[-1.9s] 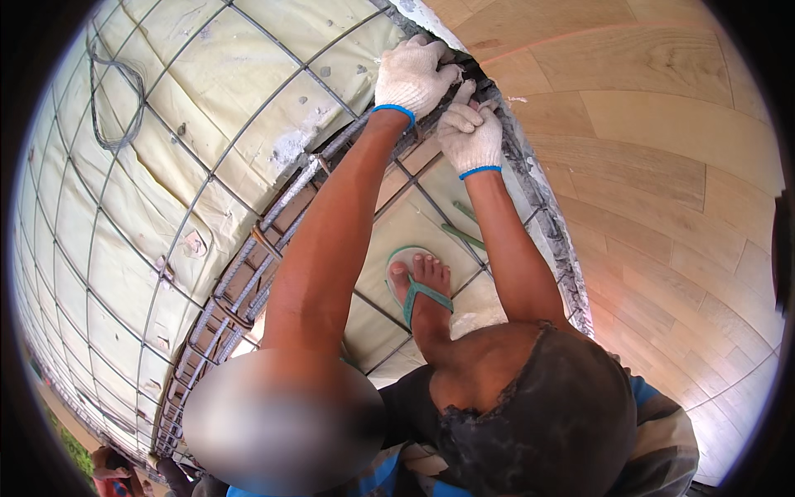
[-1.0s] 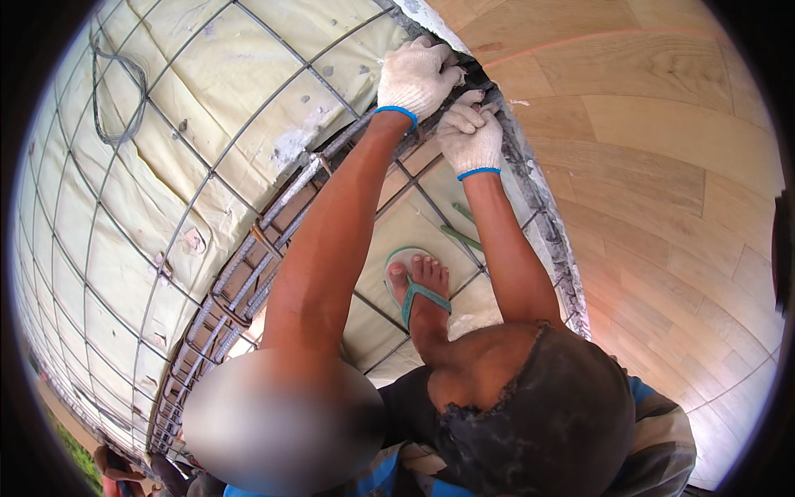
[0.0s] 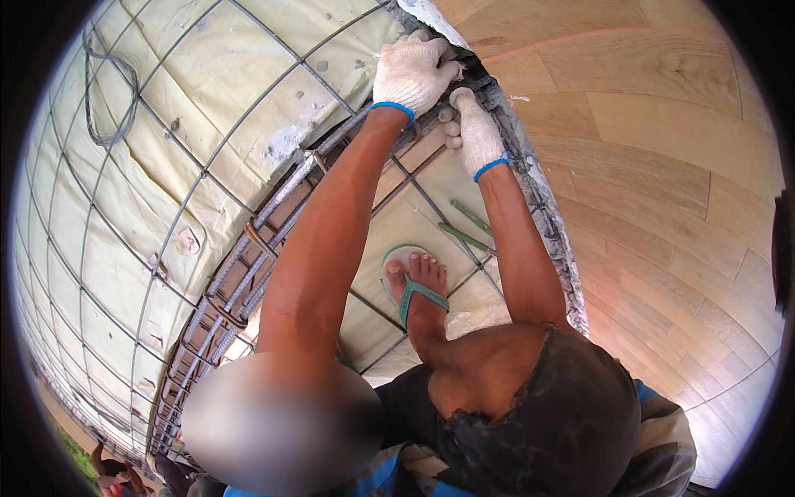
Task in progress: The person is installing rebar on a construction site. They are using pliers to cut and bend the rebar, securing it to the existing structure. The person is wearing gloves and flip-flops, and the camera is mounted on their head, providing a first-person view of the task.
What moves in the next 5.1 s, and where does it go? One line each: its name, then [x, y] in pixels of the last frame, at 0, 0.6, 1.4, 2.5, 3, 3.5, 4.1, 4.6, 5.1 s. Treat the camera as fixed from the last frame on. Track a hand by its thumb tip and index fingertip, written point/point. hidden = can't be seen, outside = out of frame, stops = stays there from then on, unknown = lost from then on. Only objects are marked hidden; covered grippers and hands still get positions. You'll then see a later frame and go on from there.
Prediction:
left hand: [458, 68]/[445, 59] [458, 69]/[447, 59] [460, 68]/[447, 60] [459, 65]/[452, 50] [461, 65]/[455, 55] [460, 65]/[454, 51] [451, 60]/[445, 55] [448, 59]/[438, 44] [446, 104]/[432, 93]
right hand: [458, 93]/[454, 101] [469, 82]/[474, 93] [436, 105]/[428, 124] [446, 121]/[474, 104] [444, 109]/[458, 107] [448, 102]/[445, 109] [448, 91]/[443, 96] [462, 88]/[454, 98] [458, 89]/[452, 94]

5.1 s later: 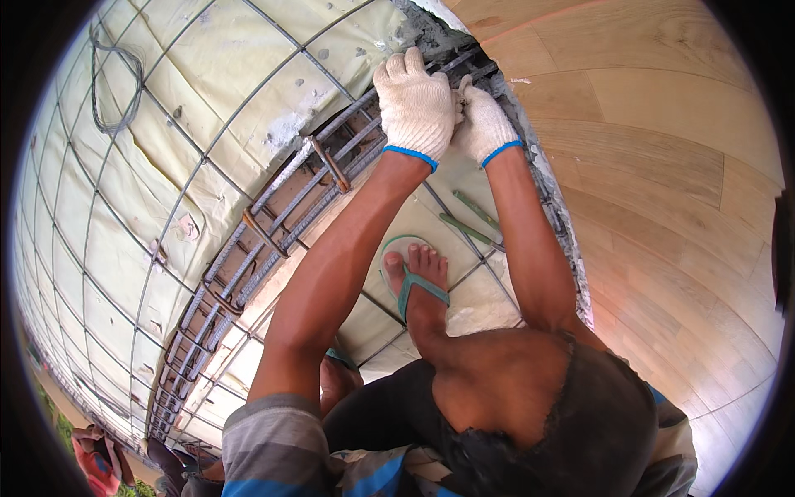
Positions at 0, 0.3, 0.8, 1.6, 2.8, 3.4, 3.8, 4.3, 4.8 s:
left hand: [447, 93]/[433, 81] [447, 87]/[433, 79] [456, 80]/[432, 74] [466, 72]/[441, 67] [454, 85]/[449, 57] [457, 94]/[449, 60] [461, 95]/[455, 64] [462, 70]/[462, 53] [460, 70]/[464, 53]
right hand: [460, 79]/[454, 83] [461, 78]/[445, 81] [476, 76]/[442, 73] [471, 60]/[484, 52] [472, 78]/[470, 63] [475, 58]/[461, 72] [477, 57]/[464, 68] [475, 64]/[485, 57] [471, 67]/[477, 65]

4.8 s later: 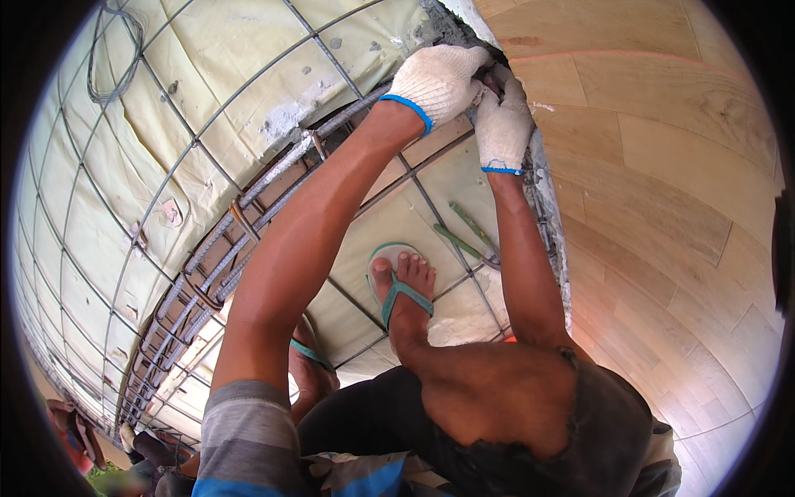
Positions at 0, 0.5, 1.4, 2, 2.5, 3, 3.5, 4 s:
left hand: [477, 80]/[483, 64] [482, 68]/[473, 62] [478, 58]/[466, 46] [488, 73]/[482, 59] [481, 73]/[482, 56] [478, 77]/[466, 67] [476, 74]/[472, 62] [427, 62]/[427, 39]
right hand: [487, 78]/[492, 77] [488, 85]/[495, 68] [480, 90]/[485, 80] [464, 96]/[477, 83] [462, 100]/[477, 86] [485, 59]/[491, 68] [492, 84]/[494, 82] [476, 85]/[495, 84]

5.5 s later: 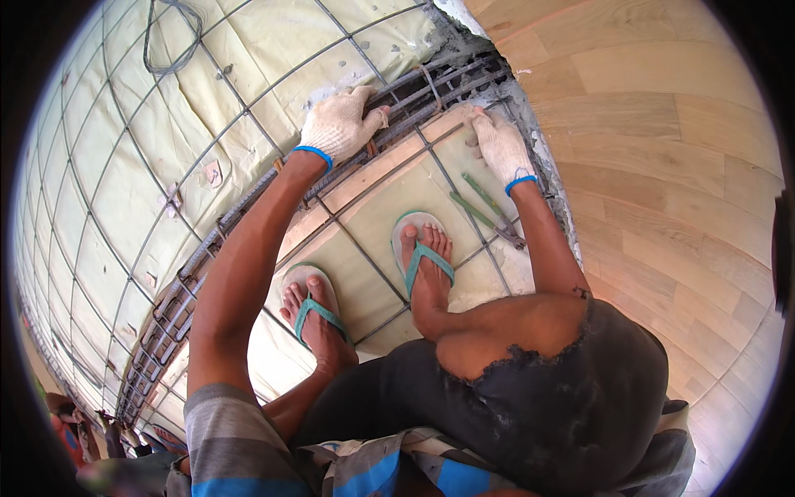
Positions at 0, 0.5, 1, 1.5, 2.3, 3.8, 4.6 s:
green-handled pliers: [488, 212] [484, 211] [509, 254] [522, 261] [506, 127] [505, 125] [493, 110]
left hand: [387, 108]/[369, 94] [401, 105]/[373, 105] [397, 101]/[379, 101] [342, 96]/[333, 82] [465, 86]/[458, 72] [479, 82]/[485, 81] [458, 76]/[472, 73]
right hand: [472, 114]/[471, 119] [487, 206]/[502, 194] [492, 204]/[505, 194] [502, 202]/[511, 193] [504, 149]/[497, 145] [505, 150]/[501, 150] [497, 135]/[492, 131]

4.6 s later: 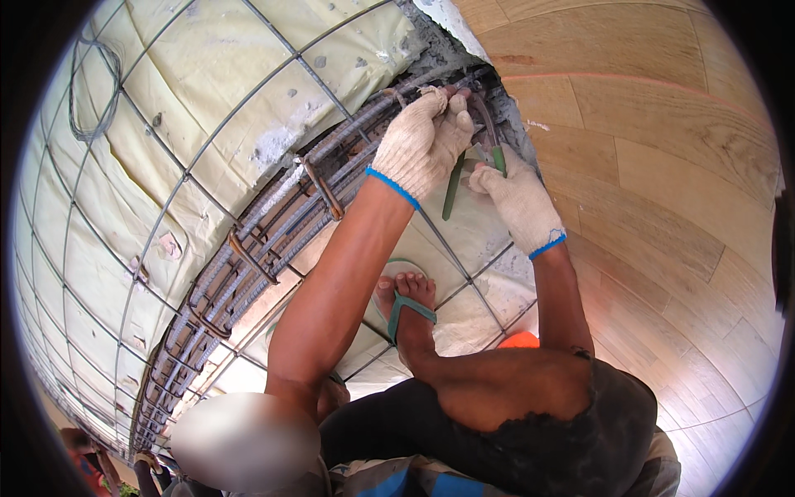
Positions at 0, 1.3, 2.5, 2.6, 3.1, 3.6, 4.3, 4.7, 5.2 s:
green-handled pliers: [477, 149] [478, 150] [484, 153] [483, 156] [485, 157] [485, 157] [476, 165] [470, 164] [475, 171]
left hand: [432, 95]/[450, 90] [452, 145]/[460, 160] [464, 128]/[477, 143] [465, 130]/[478, 145] [464, 127]/[477, 142] [469, 123]/[457, 97] [457, 96]/[455, 88] [467, 101]/[461, 85] [481, 105]/[468, 86]
right hand: [480, 173]/[474, 163] [472, 154]/[451, 152] [484, 155]/[470, 154] [482, 159]/[469, 159] [494, 155]/[459, 151] [473, 167]/[448, 151] [498, 165]/[439, 162] [471, 180]/[449, 172] [481, 180]/[451, 170]

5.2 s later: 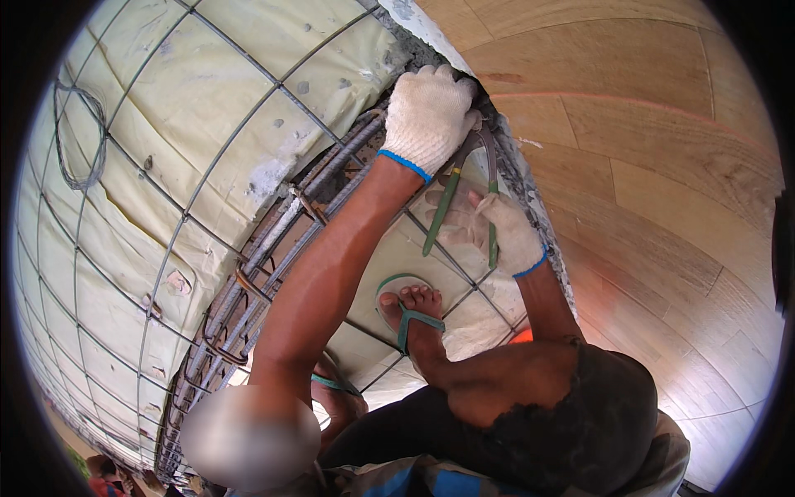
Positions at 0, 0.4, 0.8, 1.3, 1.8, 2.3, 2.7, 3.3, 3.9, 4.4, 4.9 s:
green-handled pliers: [471, 181] [476, 179] [470, 175] [466, 167] [470, 167] [477, 166] [450, 173] [466, 167] [474, 167] [472, 160] [448, 174]
left hand: [471, 113]/[457, 95] [468, 112]/[456, 85] [468, 110]/[452, 82] [456, 108]/[450, 89] [447, 103]/[448, 89] [444, 104]/[448, 93] [444, 115]/[444, 83] [438, 120]/[439, 91] [449, 115]/[454, 89] [455, 109]/[456, 98] [460, 117]/[453, 104]
right hand: [477, 192]/[447, 181] [480, 188]/[449, 180] [474, 190]/[456, 186] [478, 175]/[442, 167] [476, 172]/[439, 164] [494, 152]/[456, 155] [441, 174]/[438, 171] [468, 166]/[444, 164] [474, 157]/[451, 160] [478, 151]/[454, 153] [433, 169]/[430, 173]

